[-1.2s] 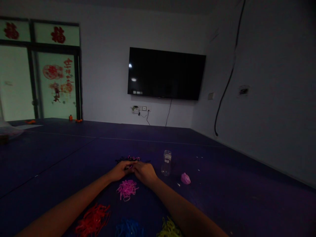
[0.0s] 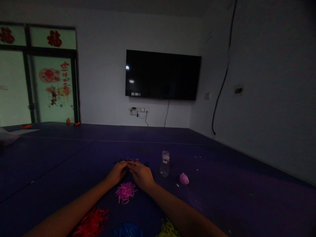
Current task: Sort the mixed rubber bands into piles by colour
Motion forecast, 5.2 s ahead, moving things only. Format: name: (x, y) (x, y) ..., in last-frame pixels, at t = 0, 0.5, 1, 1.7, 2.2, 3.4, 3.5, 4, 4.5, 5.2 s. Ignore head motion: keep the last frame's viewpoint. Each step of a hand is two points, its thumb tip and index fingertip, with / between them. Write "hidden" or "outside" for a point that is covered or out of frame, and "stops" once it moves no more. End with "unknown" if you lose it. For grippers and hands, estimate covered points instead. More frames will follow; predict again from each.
left hand: (128, 169)/(135, 164) (129, 173)/(132, 174) (130, 173)/(131, 176) (123, 164)/(125, 158) (129, 169)/(135, 164) (130, 170)/(134, 168) (130, 169)/(134, 168) (131, 170)/(134, 171) (129, 169)/(132, 167) (128, 167)/(130, 164)
right hand: (131, 171)/(125, 166) (129, 174)/(126, 173) (129, 174)/(128, 174) (133, 173)/(129, 172) (136, 170)/(133, 163) (135, 171)/(133, 167) (135, 171)/(133, 165) (134, 172)/(132, 167) (137, 170)/(134, 165) (139, 162)/(134, 164)

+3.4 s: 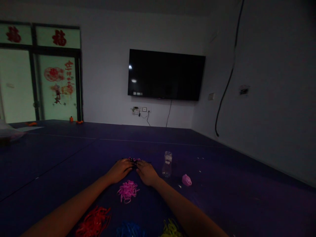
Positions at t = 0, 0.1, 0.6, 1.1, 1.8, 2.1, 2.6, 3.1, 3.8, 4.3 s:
left hand: (132, 169)/(136, 168) (132, 169)/(135, 168) (132, 170)/(136, 170) (131, 168)/(133, 167) (130, 166)/(131, 164) (127, 165)/(129, 164) (128, 165)/(128, 164) (129, 165)/(131, 161) (128, 163)/(130, 164) (127, 161)/(129, 163)
right hand: (137, 170)/(135, 166) (137, 170)/(134, 165) (136, 172)/(134, 167) (138, 170)/(136, 165) (141, 162)/(136, 164) (139, 164)/(137, 168) (133, 174)/(131, 179) (134, 167)/(133, 174) stops

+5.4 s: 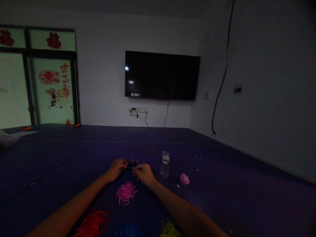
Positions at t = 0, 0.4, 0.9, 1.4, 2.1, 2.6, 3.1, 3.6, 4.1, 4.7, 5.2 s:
left hand: (126, 167)/(129, 169) (129, 168)/(129, 173) (127, 161)/(127, 166) (129, 168)/(134, 162) (129, 166)/(130, 167) (129, 169)/(134, 166) (130, 169)/(134, 166) (128, 166)/(131, 165) (130, 169)/(133, 164) (130, 168)/(136, 164) (130, 168)/(133, 163)
right hand: (133, 168)/(132, 175) (135, 166)/(134, 174) (138, 164)/(137, 171) (140, 168)/(135, 161) (140, 168)/(135, 168) (142, 164)/(140, 166) (140, 167)/(136, 167) (140, 165)/(136, 161) (137, 167)/(135, 166) (139, 164)/(136, 165) (137, 171)/(132, 159)

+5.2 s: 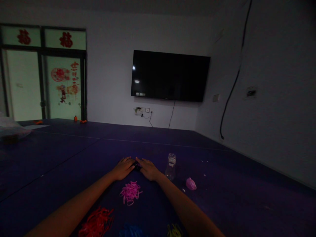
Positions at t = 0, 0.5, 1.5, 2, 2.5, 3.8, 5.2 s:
left hand: (134, 167)/(137, 162) (132, 167)/(136, 167) (132, 169)/(138, 171) (132, 170)/(137, 170) (131, 170)/(137, 169) (133, 170)/(137, 171) (133, 172)/(141, 172)
right hand: (141, 171)/(136, 159) (144, 168)/(138, 164) (144, 168)/(140, 170) (146, 166)/(138, 163) (144, 164)/(138, 164) (144, 167)/(137, 168) (144, 168)/(137, 168)

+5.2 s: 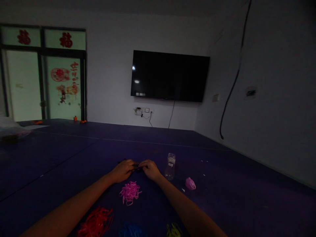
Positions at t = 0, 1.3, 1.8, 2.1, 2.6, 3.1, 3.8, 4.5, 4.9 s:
left hand: (132, 171)/(140, 171) (133, 170)/(138, 171) (134, 171)/(140, 171) (134, 171)/(137, 172) (133, 170)/(137, 170) (133, 169)/(139, 167) (132, 167)/(134, 169) (132, 167)/(135, 171) (134, 170)/(139, 171)

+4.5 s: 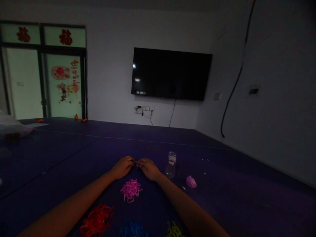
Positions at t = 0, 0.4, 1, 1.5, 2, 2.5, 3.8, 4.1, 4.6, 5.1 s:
left hand: (133, 166)/(136, 169) (135, 168)/(139, 169) (133, 162)/(135, 164) (133, 161)/(134, 163) (133, 162)/(134, 164) (133, 162)/(133, 165) (135, 168)/(139, 168) stops

